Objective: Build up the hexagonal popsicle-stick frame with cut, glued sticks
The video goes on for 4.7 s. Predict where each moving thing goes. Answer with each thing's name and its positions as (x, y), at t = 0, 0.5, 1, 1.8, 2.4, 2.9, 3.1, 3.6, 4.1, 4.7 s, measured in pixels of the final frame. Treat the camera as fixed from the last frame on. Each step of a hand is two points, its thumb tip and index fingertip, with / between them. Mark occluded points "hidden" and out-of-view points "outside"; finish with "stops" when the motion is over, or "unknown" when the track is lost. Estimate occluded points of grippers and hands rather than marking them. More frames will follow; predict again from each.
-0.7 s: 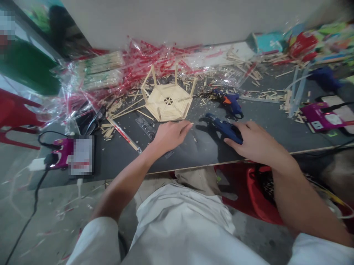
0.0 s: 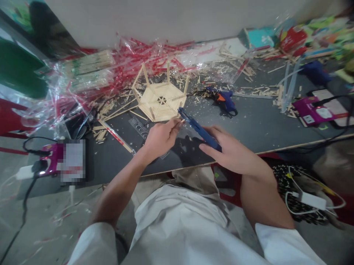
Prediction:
blue-handled cutters: (199, 130) (192, 130) (191, 130) (188, 130) (188, 127) (186, 126) (186, 128) (198, 124) (213, 124) (230, 117)
thin wooden stick: (181, 121) (177, 122) (177, 122) (175, 123) (176, 122) (175, 122) (175, 122) (175, 117) (172, 100) (176, 102)
left hand: (177, 124)/(180, 126) (176, 124)/(176, 131) (175, 125)/(178, 127) (171, 127)/(175, 128) (174, 126)/(179, 127) (173, 124)/(176, 130) (172, 125)/(174, 131) (168, 120)/(174, 126) (162, 107)/(162, 110) (171, 104)/(169, 107)
right hand: (200, 143)/(196, 130) (193, 146)/(190, 130) (192, 145)/(190, 130) (186, 146)/(196, 135) (191, 136)/(194, 139) (190, 135)/(195, 141) (190, 136)/(196, 144) (201, 134)/(210, 142) (215, 132)/(228, 120) (190, 109)/(187, 104)

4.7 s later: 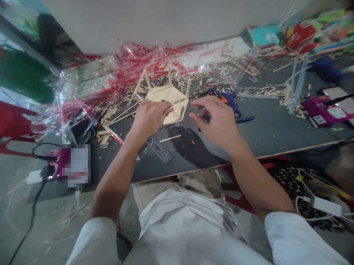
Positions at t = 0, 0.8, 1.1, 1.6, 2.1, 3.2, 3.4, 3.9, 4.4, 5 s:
blue glue gun with orange trigger: (230, 99) (230, 99) (230, 99) (230, 99) (230, 99) (224, 84) (215, 88) (202, 98) (202, 99) (207, 96)
thin wooden stick: (178, 106) (166, 111) (166, 110) (166, 111) (173, 110) (160, 124) (168, 125) (174, 124) stops
left hand: (173, 109)/(171, 111) (160, 117)/(157, 113) (161, 114)/(157, 116) (161, 115)/(158, 112) (171, 112)/(171, 113) (162, 126)/(161, 126) (167, 128)/(166, 128) (171, 132)/(170, 130) stops
right hand: (193, 114)/(189, 108) (174, 108)/(176, 109) (173, 108)/(175, 110) (174, 109)/(175, 109) (172, 111)/(174, 111) (208, 99)/(217, 89) (204, 103)/(210, 97) (196, 110)/(201, 103) (196, 111)/(201, 103) (198, 111)/(205, 103)

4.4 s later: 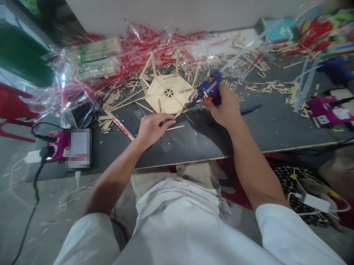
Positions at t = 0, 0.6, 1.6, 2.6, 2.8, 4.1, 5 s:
blue glue gun with orange trigger: (209, 88) (214, 85) (211, 88) (222, 82) (228, 79) (232, 90) (232, 90)
thin wooden stick: (179, 113) (179, 113) (170, 112) (169, 113) (171, 113) (160, 79) (163, 95)
left hand: (175, 121)/(174, 120) (173, 119)/(173, 119) (167, 108)/(163, 111) (166, 110)/(164, 112) (170, 112)/(167, 115) (150, 81)/(148, 83) (160, 92)/(152, 92)
right hand: (201, 101)/(207, 93) (204, 101)/(212, 93) (202, 101)/(207, 93) (209, 97)/(216, 91) (218, 94)/(225, 90) (177, 84)/(170, 85) (171, 99)/(167, 97)

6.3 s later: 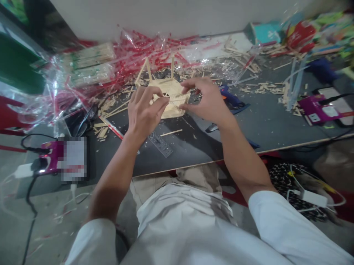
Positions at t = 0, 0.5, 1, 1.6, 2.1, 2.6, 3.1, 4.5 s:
thin wooden stick: (174, 103) (176, 102) (174, 102) (173, 102) (165, 102) (165, 103) (165, 103) (170, 102)
left hand: (170, 105)/(167, 101) (168, 103)/(169, 101) (170, 105)/(168, 101) (171, 106)/(169, 100) (164, 106)/(157, 97) (158, 105)/(154, 100) (160, 107)/(157, 101) (154, 98)/(156, 99)
right hand: (177, 107)/(178, 87) (182, 106)/(183, 95) (182, 106)/(183, 95) (174, 106)/(177, 96) (172, 101)/(172, 102) (171, 102)/(174, 103) (171, 102)/(174, 103) (184, 101)/(182, 101)

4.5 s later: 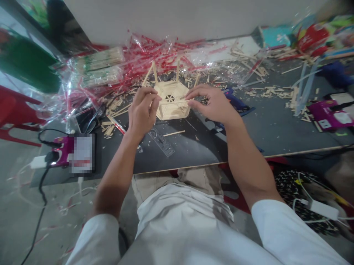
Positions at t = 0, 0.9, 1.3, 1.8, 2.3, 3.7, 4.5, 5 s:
hexagonal popsicle-stick frame: (170, 98) (170, 98) (170, 98) (170, 98) (170, 98) (173, 90) (172, 98) (170, 97)
thin wooden stick: (174, 103) (174, 103) (174, 103) (174, 103) hidden (184, 101) (177, 102) (173, 103)
left hand: (159, 100)/(160, 100) (145, 91)/(148, 94) (149, 94)/(149, 95) (162, 103)/(165, 99) (193, 103)/(193, 97) (188, 103)/(189, 102) (190, 91)/(180, 99) (165, 64)/(163, 65)
right hand: (187, 103)/(186, 103) (203, 80)/(201, 86) (195, 88)/(201, 91) (192, 94)/(194, 94) (196, 86)/(193, 92) (190, 99)/(186, 101) (194, 90)/(194, 92) (193, 91)/(195, 91)

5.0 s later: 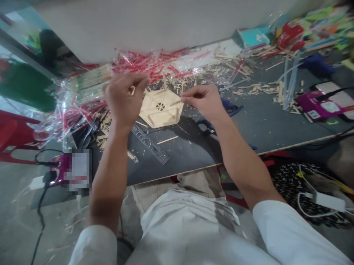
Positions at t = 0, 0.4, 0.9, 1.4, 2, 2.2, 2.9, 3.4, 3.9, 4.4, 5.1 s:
thin wooden stick: (163, 112) (163, 112) (163, 112) (164, 111) (166, 112) (166, 112) (147, 115) (141, 114) (140, 114) (138, 112) hidden
thin wooden stick: (142, 124) (142, 124) (142, 124) (142, 124) (142, 124) (142, 124) (142, 124) (142, 124) (142, 124) (137, 125) (160, 121)
left hand: (147, 79)/(146, 79) (129, 109)/(127, 115) (139, 116)/(143, 115) (153, 126)/(155, 121) (155, 125)/(157, 126) (156, 125)/(157, 126) (137, 118)/(140, 116) (134, 112)/(135, 114) (134, 125)/(139, 123) (130, 125)/(133, 126) (157, 121)/(155, 118)
right hand: (178, 99)/(181, 98) (191, 83)/(188, 88) (184, 92)/(183, 94) (187, 93)/(183, 88) (192, 89)/(188, 86) unknown

